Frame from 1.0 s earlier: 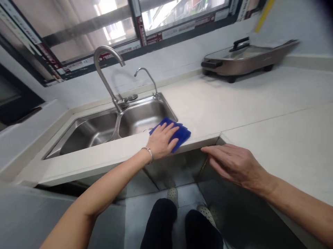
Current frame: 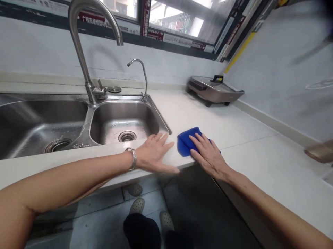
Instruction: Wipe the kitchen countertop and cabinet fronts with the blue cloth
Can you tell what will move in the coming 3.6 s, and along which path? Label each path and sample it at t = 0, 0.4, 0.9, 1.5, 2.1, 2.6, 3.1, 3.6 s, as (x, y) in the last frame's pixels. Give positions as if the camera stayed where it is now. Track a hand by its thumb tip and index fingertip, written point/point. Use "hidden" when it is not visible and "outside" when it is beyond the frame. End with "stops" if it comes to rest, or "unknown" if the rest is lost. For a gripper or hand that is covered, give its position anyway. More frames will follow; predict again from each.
blue cloth: (191, 142) (175, 125) (157, 104) (159, 118) (231, 152) (253, 191) (207, 135) (292, 246)
left hand: (178, 173)/(173, 143) (177, 173)/(173, 144) (177, 173)/(171, 146) (177, 173)/(172, 145) (176, 171)/(179, 149) (177, 168)/(180, 150) (179, 160)/(177, 143) (192, 148)/(179, 134)
right hand: (190, 150)/(188, 136) (174, 130)/(171, 121) (154, 108)/(154, 100) (157, 125)/(155, 122) (233, 162)/(226, 149) (258, 209)/(248, 183) (206, 140)/(203, 131) outside/(281, 242)

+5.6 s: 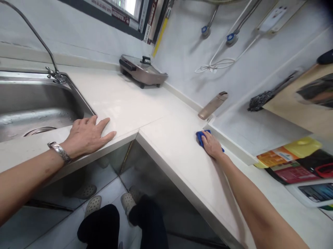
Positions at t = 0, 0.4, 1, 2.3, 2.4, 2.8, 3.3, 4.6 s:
blue cloth: (204, 139) (196, 133) (184, 124) (105, 100) (103, 103) (130, 123) (179, 153) (169, 116)
left hand: (115, 131)/(108, 121) (115, 132)/(108, 121) (115, 131)/(107, 120) (114, 134)/(107, 121) (114, 134)/(106, 121) (107, 133)/(101, 117) (112, 137)/(99, 124) (115, 142)/(106, 121)

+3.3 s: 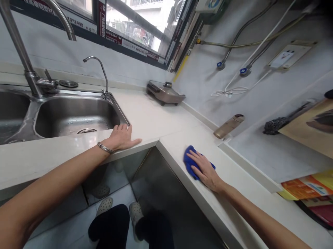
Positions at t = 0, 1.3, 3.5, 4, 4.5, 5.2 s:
blue cloth: (194, 162) (185, 130) (248, 179) (240, 197) outside (176, 144)
right hand: (191, 167)/(186, 155) (182, 129)/(182, 126) (241, 172)/(246, 171) (236, 202)/(230, 185) outside/(260, 236) (173, 148)/(170, 138)

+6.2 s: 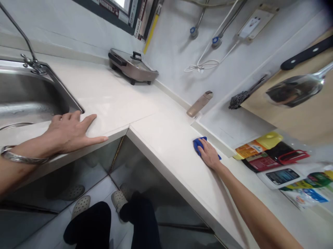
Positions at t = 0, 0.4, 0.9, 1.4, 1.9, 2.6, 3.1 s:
blue cloth: (201, 146) (198, 173) (147, 141) (128, 106) (169, 113) (177, 118) (182, 115)
right hand: (199, 146)/(198, 140) (195, 177)/(192, 161) (144, 146)/(139, 133) (123, 106)/(122, 100) (166, 111)/(167, 108) (174, 116)/(176, 114) (178, 112)/(181, 112)

